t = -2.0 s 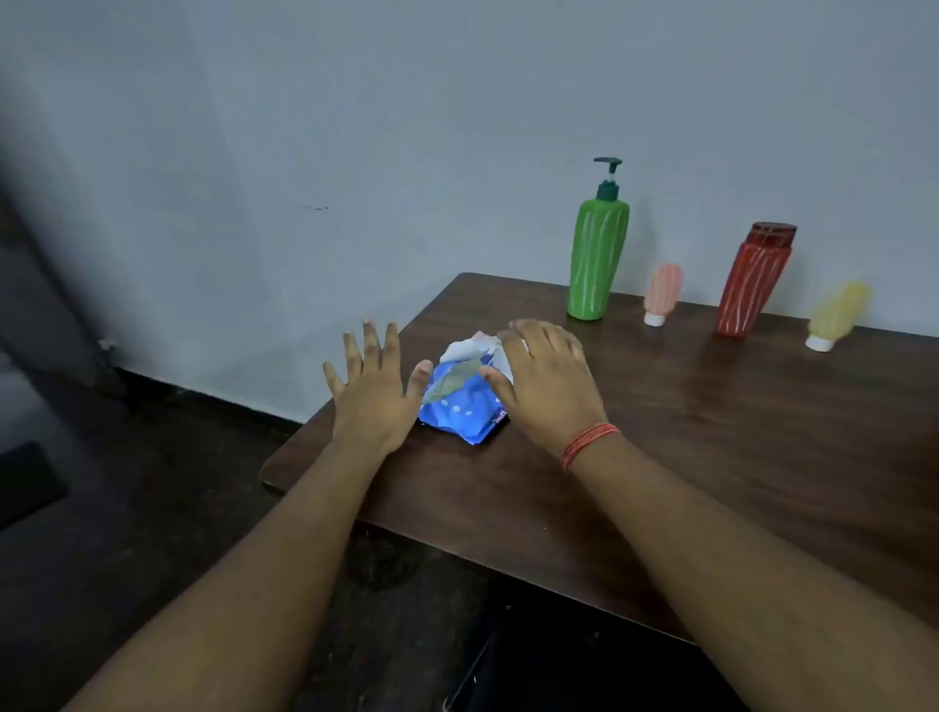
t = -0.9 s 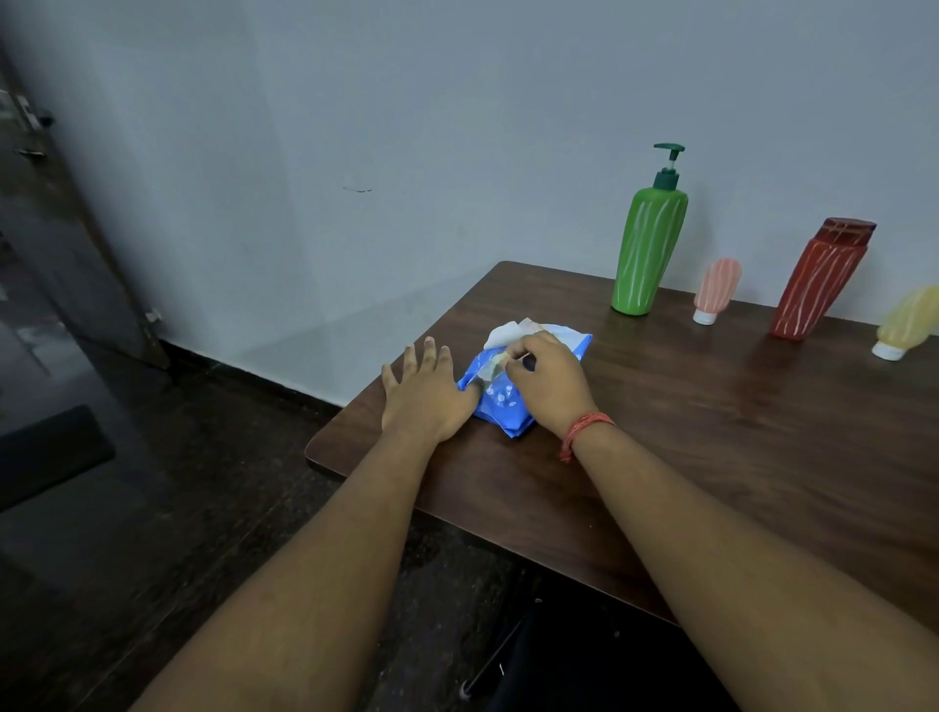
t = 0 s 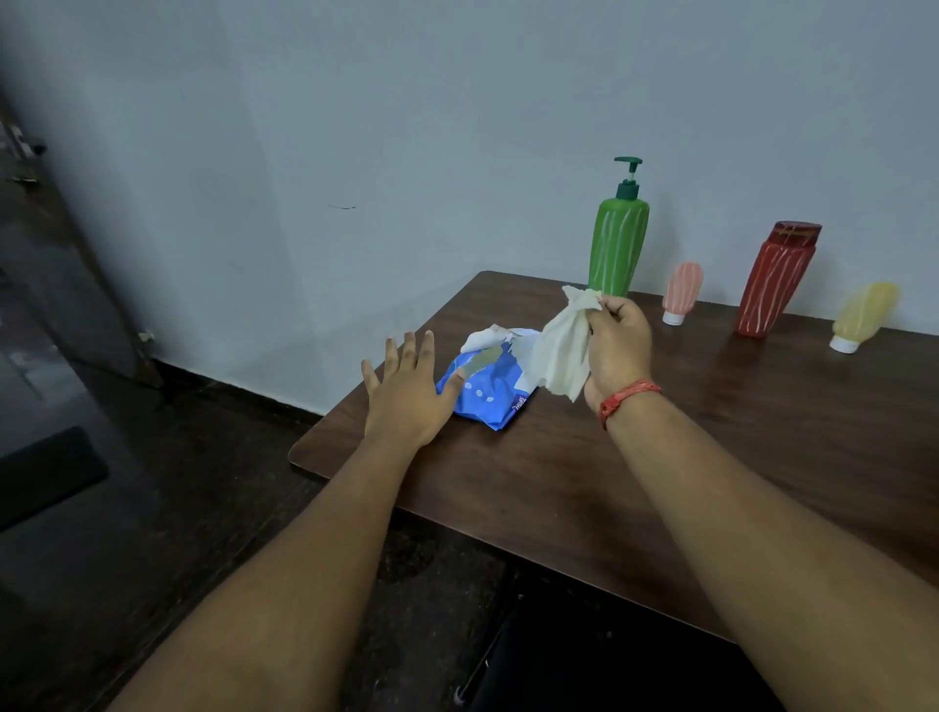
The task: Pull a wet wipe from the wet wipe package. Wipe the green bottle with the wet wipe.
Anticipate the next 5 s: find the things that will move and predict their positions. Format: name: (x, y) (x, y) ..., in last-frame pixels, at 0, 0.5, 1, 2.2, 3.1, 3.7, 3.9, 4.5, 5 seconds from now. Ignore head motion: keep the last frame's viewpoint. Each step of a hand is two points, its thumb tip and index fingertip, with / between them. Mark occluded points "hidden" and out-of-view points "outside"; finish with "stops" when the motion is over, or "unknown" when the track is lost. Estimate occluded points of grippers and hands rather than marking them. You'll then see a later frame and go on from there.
white wet wipe: (563, 346) (644, 365) (721, 386) (693, 366) (708, 362) (725, 369) (756, 356) (752, 353) (748, 353)
green pump bottle: (616, 247) (616, 247) (616, 247) (616, 247) (616, 247) (616, 247) (616, 247) (617, 249) (657, 270)
left hand: (458, 368)/(424, 331) (624, 356)/(603, 319) (709, 369)/(703, 356) (673, 353)/(670, 335) (683, 330)/(681, 335) (657, 333)/(660, 337) (615, 312)/(597, 303) (625, 308)/(596, 282) (661, 331)/(637, 295)
right hand: (585, 307)/(585, 301) (661, 328)/(661, 324) (744, 353)/(750, 351) (733, 361)/(743, 331) (747, 349)/(736, 348) (738, 361)/(735, 357) (773, 353)/(770, 347) (769, 348)/(765, 343) (766, 346)/(761, 342)

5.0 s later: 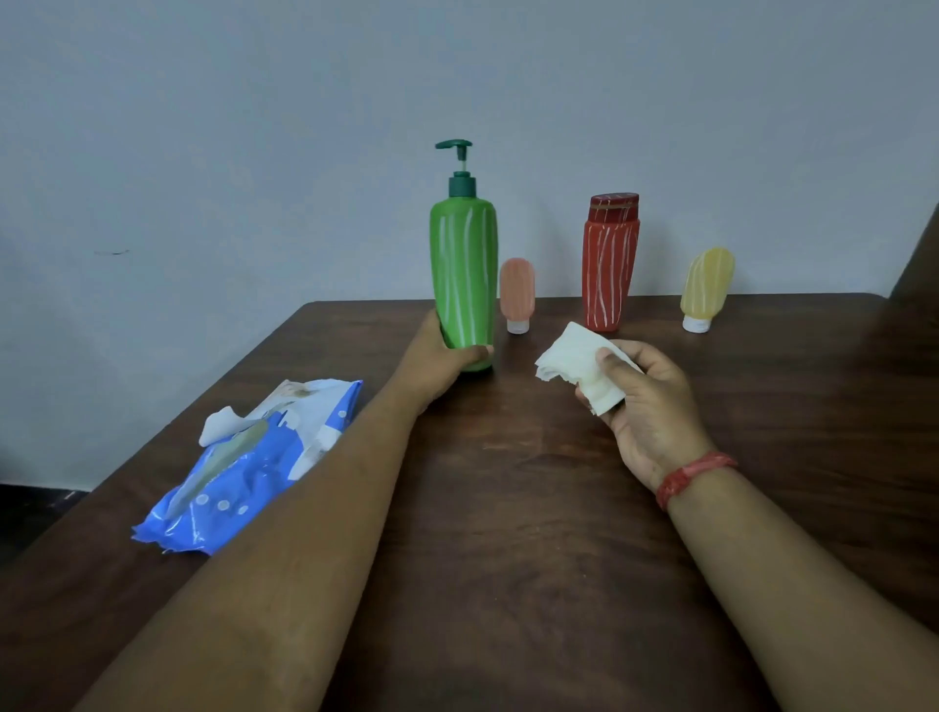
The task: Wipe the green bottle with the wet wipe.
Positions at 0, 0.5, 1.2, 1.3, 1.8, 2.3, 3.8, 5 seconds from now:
white wet wipe: (582, 364) (609, 350) (608, 315) (611, 315) (629, 307) (625, 309) (568, 342) (517, 387)
green pump bottle: (464, 276) (499, 316) (537, 329) (541, 331) (560, 342) (560, 346) (535, 338) (511, 326)
left hand: (492, 349)/(462, 308) (515, 413)/(500, 357) (541, 428)/(522, 360) (543, 431)/(524, 364) (549, 445)/(541, 372) (548, 447)/(545, 376) (521, 425)/(528, 366) (490, 369)/(514, 363)
right hand: (601, 352)/(594, 348) (627, 336)/(624, 333) (634, 336)/(602, 293) (634, 332)/(606, 295) (636, 308)/(634, 291) (631, 317)/(628, 301) (582, 348)/(568, 317) (528, 383)/(518, 372)

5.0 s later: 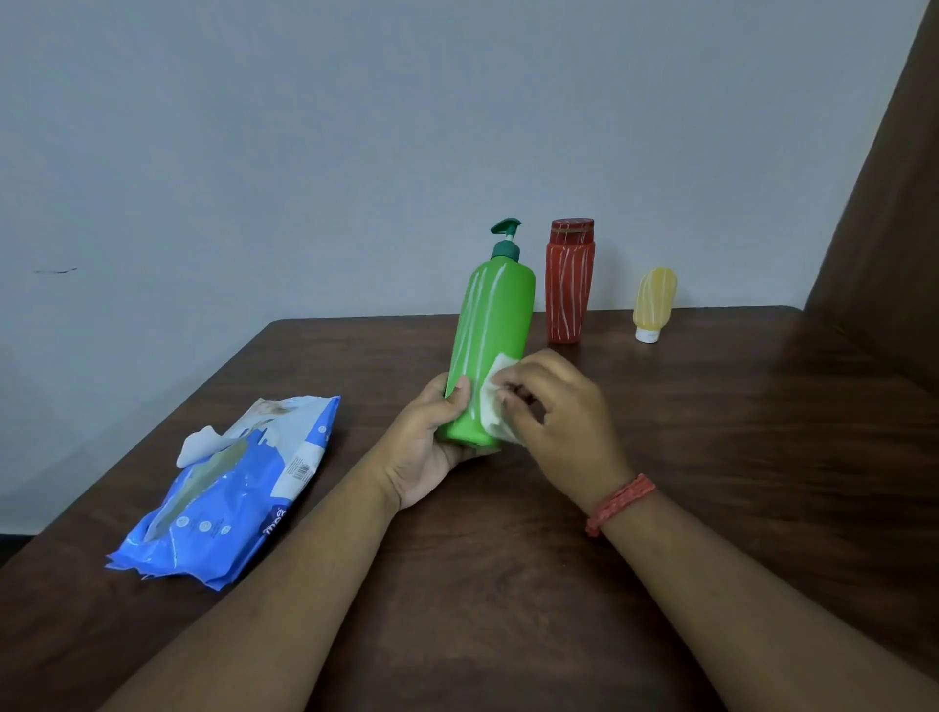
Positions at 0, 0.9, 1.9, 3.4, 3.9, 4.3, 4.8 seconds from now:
white wet wipe: (496, 396) (489, 412) (616, 328) (597, 312) (563, 347) (591, 333) (562, 352)
green pump bottle: (490, 341) (491, 343) (551, 369) (560, 378) (547, 367) (549, 367) (542, 361)
left hand: (470, 381)/(490, 375) (476, 383)/(490, 382) (528, 433)/(519, 385) (544, 442)/(527, 390) (537, 435)/(516, 383) (537, 432)/(514, 382) (530, 432)/(511, 385)
right hand: (505, 392)/(496, 382) (500, 405)/(488, 400) (634, 313)/(627, 307) (627, 329)/(601, 301) (583, 351)/(562, 335) (610, 335)/(592, 321) (581, 352)/(563, 341)

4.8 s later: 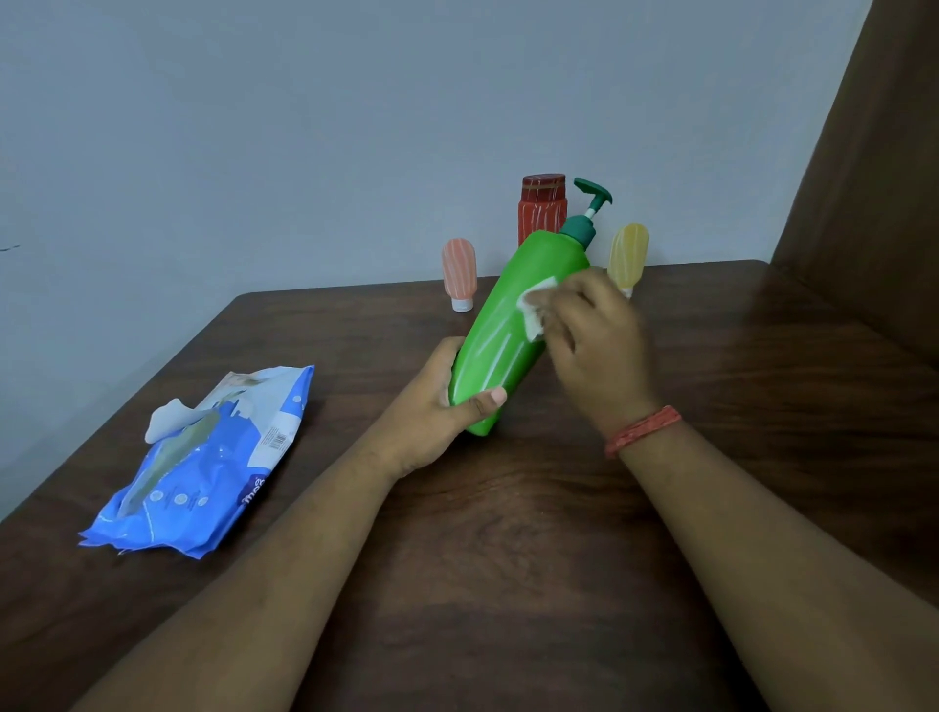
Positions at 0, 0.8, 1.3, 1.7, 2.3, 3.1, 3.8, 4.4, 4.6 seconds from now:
white wet wipe: (534, 308) (501, 327) (509, 321) (501, 321) (506, 316) (505, 323) (504, 333) (505, 324) (487, 336)
green pump bottle: (515, 319) (525, 320) (524, 321) (524, 320) (521, 318) (521, 318) (507, 315) (492, 311) (490, 314)
left hand: (505, 389)/(485, 345) (512, 390)/(493, 343) (512, 389)/(490, 344) (513, 390)/(491, 344) (509, 390)/(488, 345) (511, 389)/(490, 346) (503, 375)/(481, 344) (435, 325)/(479, 333) (453, 337)/(474, 339)
right hand: (553, 308)/(535, 297) (526, 342)/(499, 310) (535, 341)/(508, 311) (531, 343)/(505, 311) (535, 334)/(507, 303) (524, 346)/(500, 311) (526, 335)/(501, 322) (524, 318)/(505, 306) (507, 335)/(483, 320)

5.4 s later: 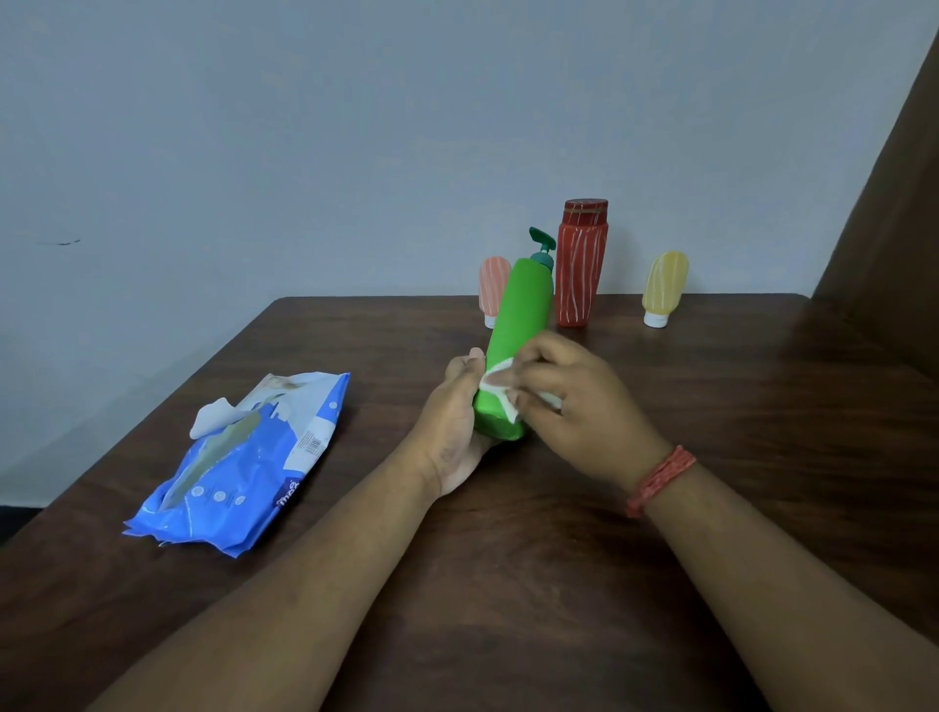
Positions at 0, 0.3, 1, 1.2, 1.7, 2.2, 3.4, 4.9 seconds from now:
white wet wipe: (500, 386) (494, 390) (487, 392) (482, 399) (493, 385) (524, 349) (632, 304) (478, 377)
green pump bottle: (515, 336) (508, 334) (468, 309) (470, 309) (498, 319) (512, 325) (541, 352) (447, 321)
left hand: (480, 351)/(502, 359) (474, 349)/(495, 361) (423, 332)/(494, 343) (423, 331)/(490, 343) (444, 334)/(509, 345) (463, 335)/(525, 353) (496, 354)/(552, 381) (402, 338)/(482, 345)
right hand: (513, 390)/(487, 373) (511, 392)/(479, 384) (509, 391)/(481, 387) (506, 396)/(479, 395) (509, 388)/(489, 380) (546, 353)/(523, 347) (622, 298)/(613, 288) (491, 400)/(473, 376)

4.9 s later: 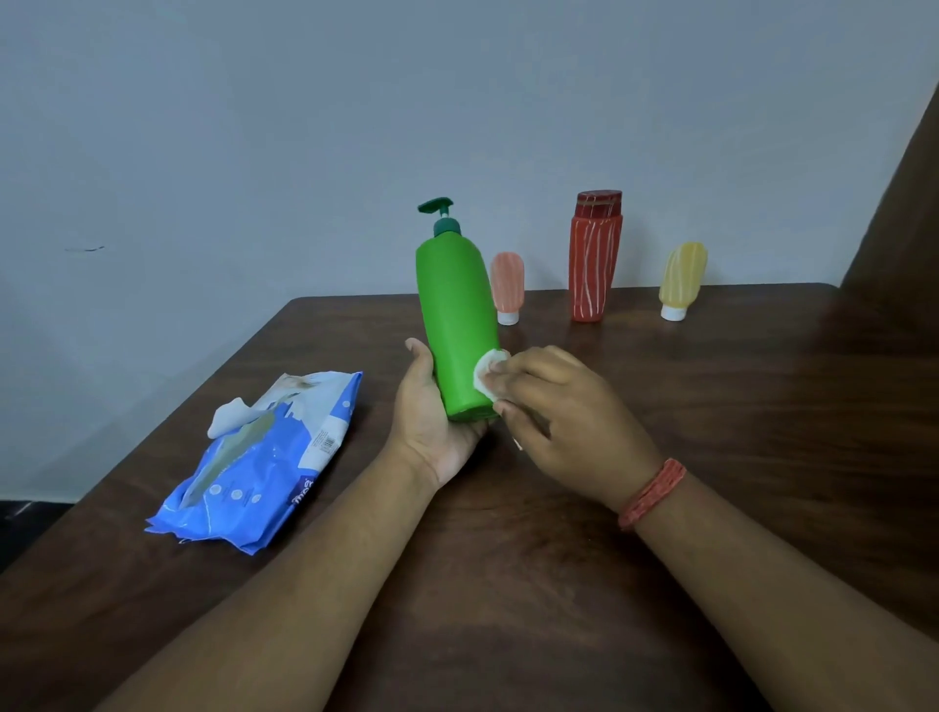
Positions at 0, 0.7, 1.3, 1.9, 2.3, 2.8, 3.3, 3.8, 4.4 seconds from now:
white wet wipe: (489, 374) (513, 398) (554, 368) (512, 402) (508, 382) (498, 364) (487, 379) (533, 345) (569, 333)
green pump bottle: (458, 319) (468, 311) (513, 317) (474, 312) (475, 310) (475, 306) (474, 307) (515, 318) (532, 328)
left hand: (412, 337)/(494, 342) (413, 336)/(499, 343) (457, 342)/(517, 354) (429, 344)/(488, 351) (442, 318)/(475, 339) (439, 328)/(499, 334) (432, 335)/(489, 335) (470, 331)/(536, 349) (489, 335)/(547, 359)
right hand: (503, 398)/(484, 374) (517, 399)/(512, 392) (549, 352)/(553, 348) (506, 394)/(510, 390) (505, 381)/(502, 372) (508, 380)/(500, 370) (503, 394)/(492, 386) (545, 362)/(535, 351) (574, 345)/(568, 337)

